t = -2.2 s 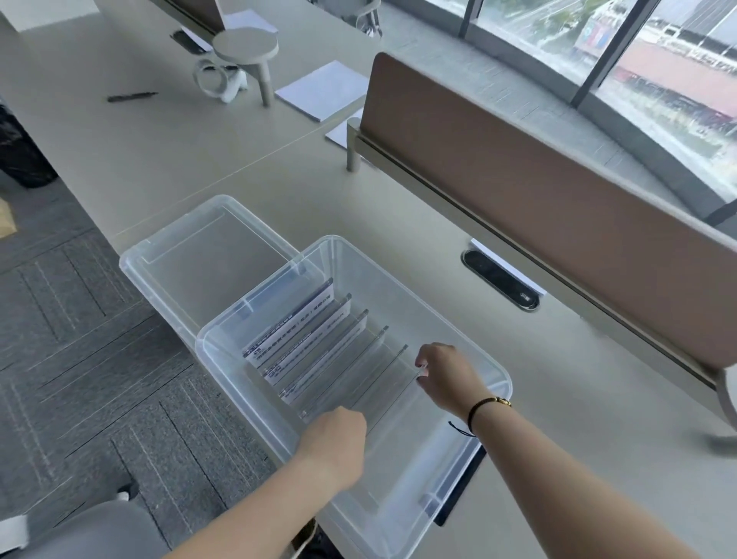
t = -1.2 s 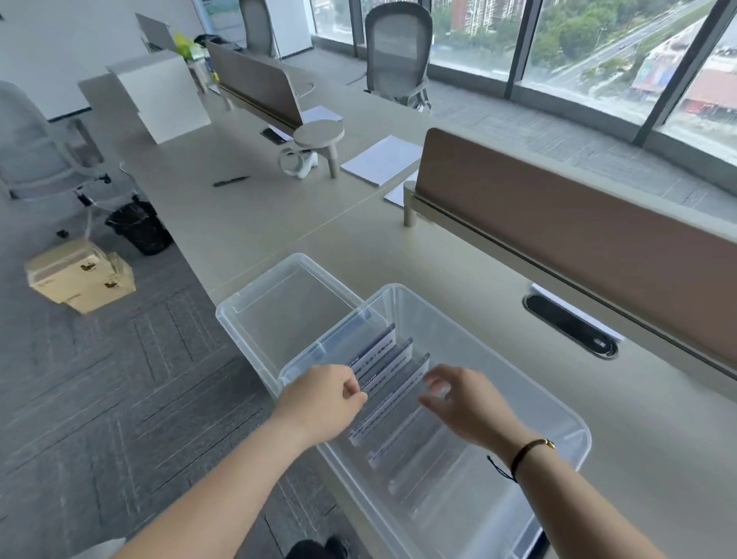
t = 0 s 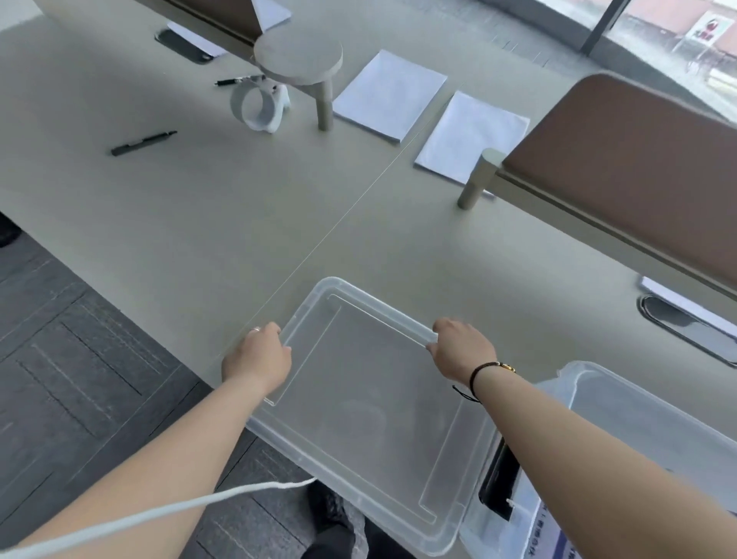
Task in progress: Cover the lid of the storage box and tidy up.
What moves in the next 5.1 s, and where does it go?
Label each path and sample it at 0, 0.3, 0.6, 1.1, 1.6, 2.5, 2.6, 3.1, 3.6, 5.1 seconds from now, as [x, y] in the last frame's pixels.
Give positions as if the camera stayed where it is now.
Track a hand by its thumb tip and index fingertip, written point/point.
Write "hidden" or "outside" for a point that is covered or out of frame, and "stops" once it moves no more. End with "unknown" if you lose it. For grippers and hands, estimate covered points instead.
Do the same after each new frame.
clear plastic box lid: [371, 413] [367, 408] [369, 402] [348, 352] [425, 389] [643, 546] [640, 547] [619, 538] [620, 541] [595, 507]
left hand: [284, 343]/[277, 334] [284, 336]/[275, 338] [283, 327]/[273, 336] [252, 249]/[243, 254] [321, 245]/[305, 253] [566, 445]/[533, 445] [568, 456]/[538, 460] [562, 468]/[531, 469] [564, 473]/[546, 484] [572, 479]/[528, 464]
right hand: [432, 340]/[437, 336] [440, 337]/[443, 340] [440, 335]/[443, 336] [435, 280]/[448, 286] [549, 300]/[559, 311] outside outside outside outside outside

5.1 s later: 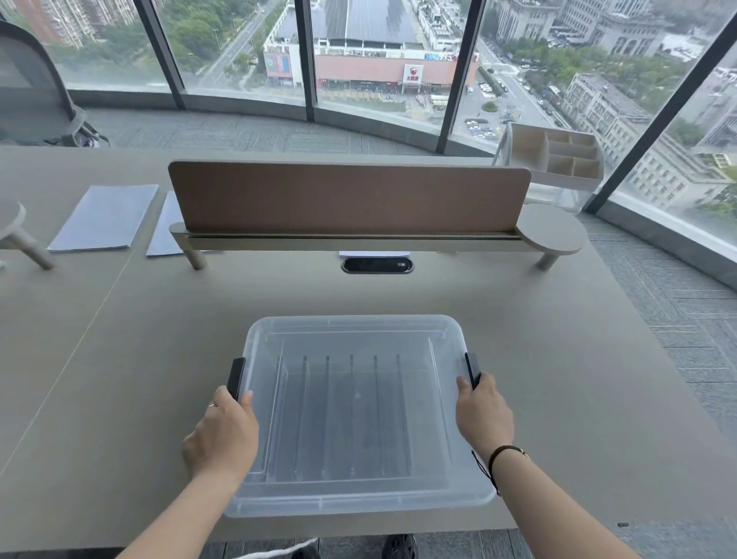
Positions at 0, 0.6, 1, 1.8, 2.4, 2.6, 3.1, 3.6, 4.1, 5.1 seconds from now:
clear plastic box lid: [357, 410] [357, 410] [357, 410] [357, 410] [357, 410] [357, 410] [357, 410] [357, 410] [353, 395] [351, 383]
clear storage box with black latches: [357, 422] [357, 422] [357, 422] [357, 422] [357, 422] [357, 422] [357, 422] [357, 422] [353, 410] [351, 394]
left hand: [241, 394]/[225, 405] [249, 394]/[224, 383] [255, 398]/[229, 377] [331, 374]/[321, 337] [332, 367]/[319, 331] [331, 365]/[319, 329] [327, 400]/[312, 353] [330, 400]/[314, 353] [329, 388]/[314, 341] [318, 387]/[297, 346]
right hand: [465, 379]/[471, 391] [466, 379]/[469, 391] [464, 380]/[467, 387] [367, 371]/[381, 339] [366, 362]/[378, 331] [364, 362]/[377, 331] [372, 400]/[380, 358] [364, 409]/[377, 355] [361, 397]/[375, 346] [374, 396]/[382, 357]

